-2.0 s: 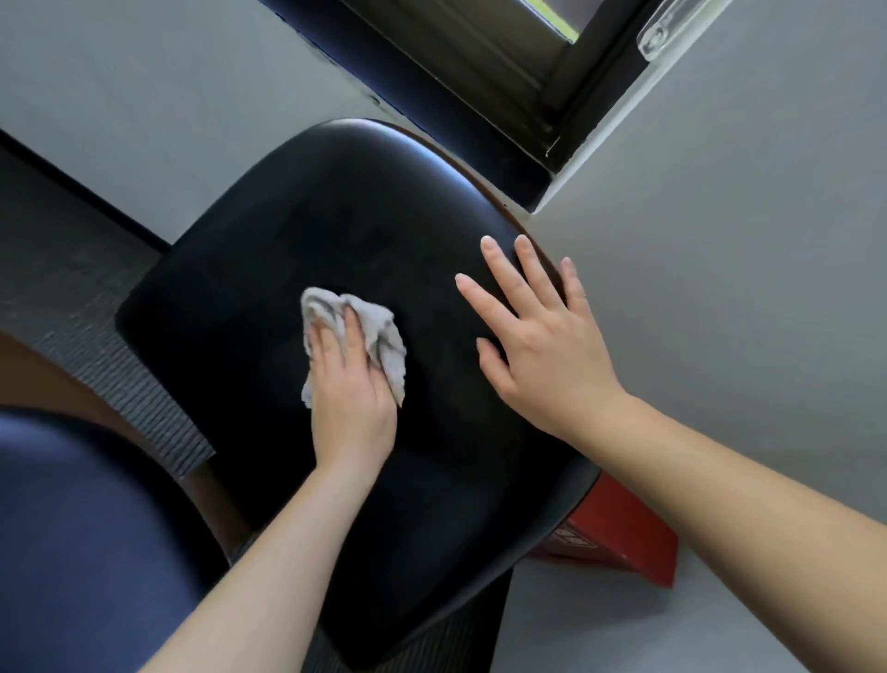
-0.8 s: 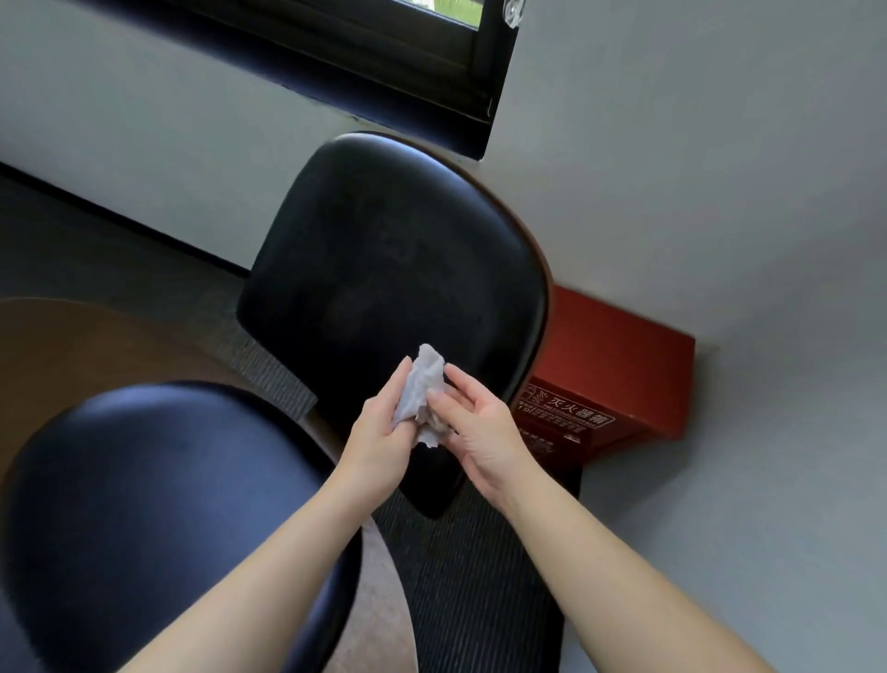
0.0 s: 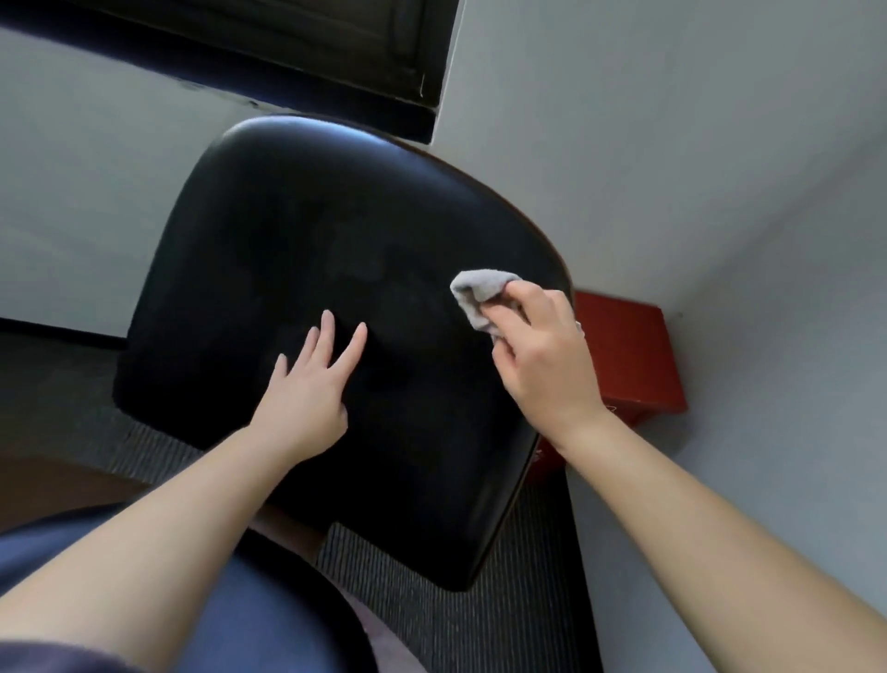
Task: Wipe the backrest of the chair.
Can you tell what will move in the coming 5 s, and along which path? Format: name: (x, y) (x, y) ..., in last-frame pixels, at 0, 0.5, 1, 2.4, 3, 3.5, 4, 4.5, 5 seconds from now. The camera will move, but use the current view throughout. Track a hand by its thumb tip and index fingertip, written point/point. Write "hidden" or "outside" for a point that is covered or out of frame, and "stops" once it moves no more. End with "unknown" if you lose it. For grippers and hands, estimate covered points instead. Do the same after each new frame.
light gray cloth: (488, 298) (445, 341) (352, 376) (308, 351) (368, 415) (402, 403) (438, 414) (484, 431) (424, 562)
left hand: (328, 396)/(357, 319) (284, 374)/(306, 296) (220, 358)/(259, 288) (215, 445)/(221, 374) (288, 440)/(303, 367) (310, 464)/(328, 391) (343, 506)/(370, 434) (365, 563)/(388, 483) (356, 592)/(375, 524)
right hand: (510, 334)/(487, 306) (473, 360)/(454, 354) (367, 396)/(350, 391) (316, 369)/(310, 369) (374, 428)/(376, 433) (418, 433)/(406, 407) (456, 448)/(441, 416) (504, 454)/(486, 429) (436, 580)/(417, 550)

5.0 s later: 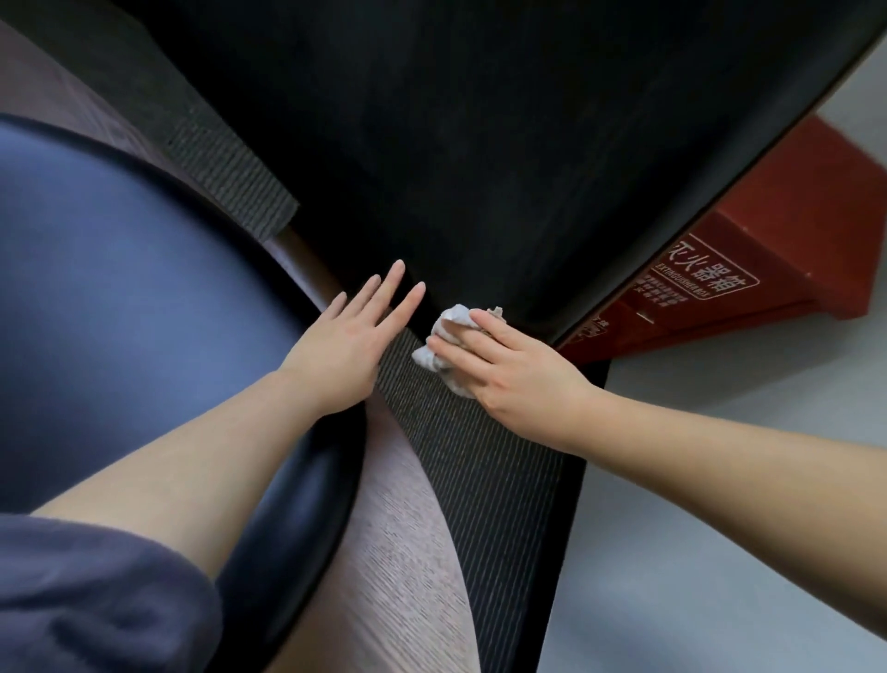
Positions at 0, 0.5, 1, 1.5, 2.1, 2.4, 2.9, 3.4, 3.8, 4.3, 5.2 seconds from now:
light gray cloth: (455, 347) (354, 206) (215, 53) outside (391, 3) outside outside (581, 122) (395, 411) (349, 600) outside
left hand: (367, 350)/(414, 281) (276, 284)/(269, 207) (245, 296)/(228, 215) (333, 166)/(287, 61) (375, 185)/(350, 95) (410, 221)/(395, 126) (452, 256)/(437, 148) (451, 355)/(468, 265) (238, 546)/(268, 431) (223, 574)/(253, 455) outside
right hand: (465, 365)/(449, 336) (365, 233)/(351, 201) (231, 85)/(224, 66) outside (447, 44)/(390, 15) outside outside (608, 129)/(570, 146) (399, 441)/(380, 423) outside/(351, 604) outside

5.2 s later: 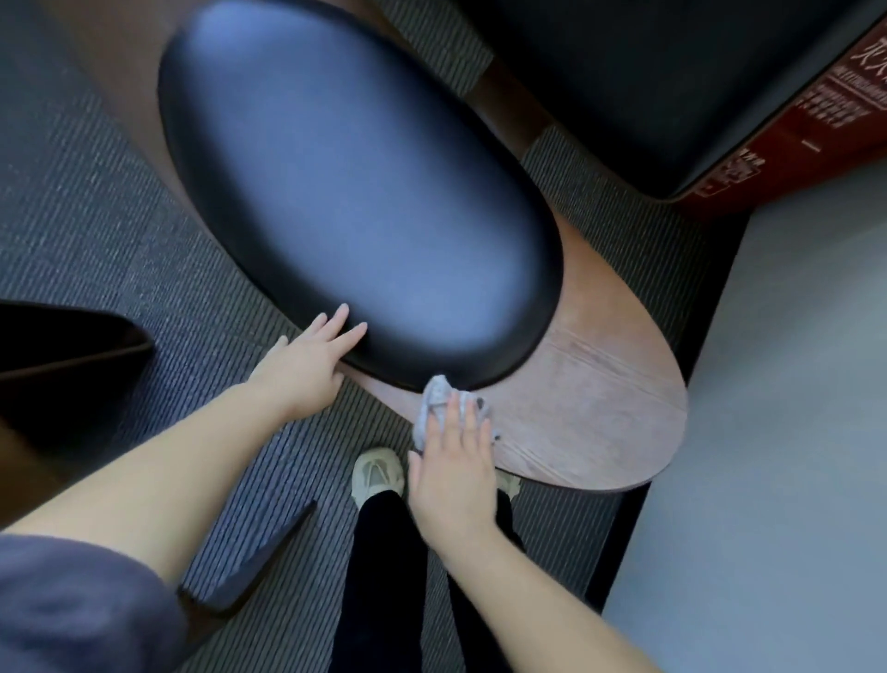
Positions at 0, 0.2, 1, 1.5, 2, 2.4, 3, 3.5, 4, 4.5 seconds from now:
light gray cloth: (449, 413) (413, 409) (634, 191) (627, 4) (615, 29) outside outside outside outside outside
left hand: (335, 367)/(360, 318) (329, 365)/(361, 319) (452, 200)/(476, 143) (453, 126)/(462, 60) (442, 135)/(451, 70) (458, 13)/outside outside outside outside outside
right hand: (410, 470)/(439, 422) (385, 452)/(404, 424) (632, 226)/(614, 193) (626, 43)/(619, 2) (622, 60)/(609, 19) outside outside outside outside outside

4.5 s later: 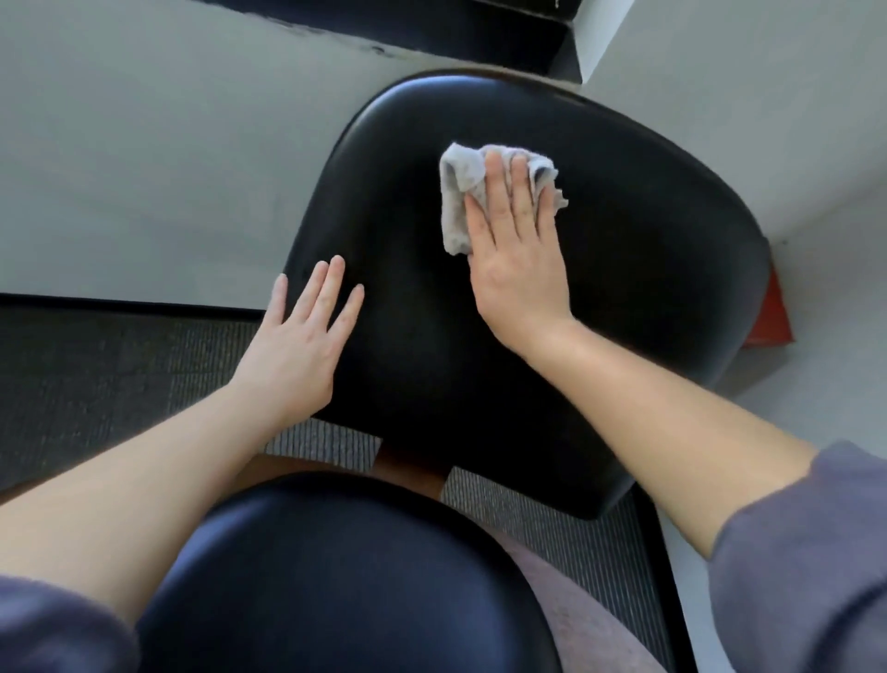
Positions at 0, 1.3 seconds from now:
light gray cloth: (495, 194) (632, 419)
left hand: (315, 359)/(348, 282) (494, 427)/(492, 351)
right hand: (492, 232)/(486, 173) (652, 463)/(628, 408)

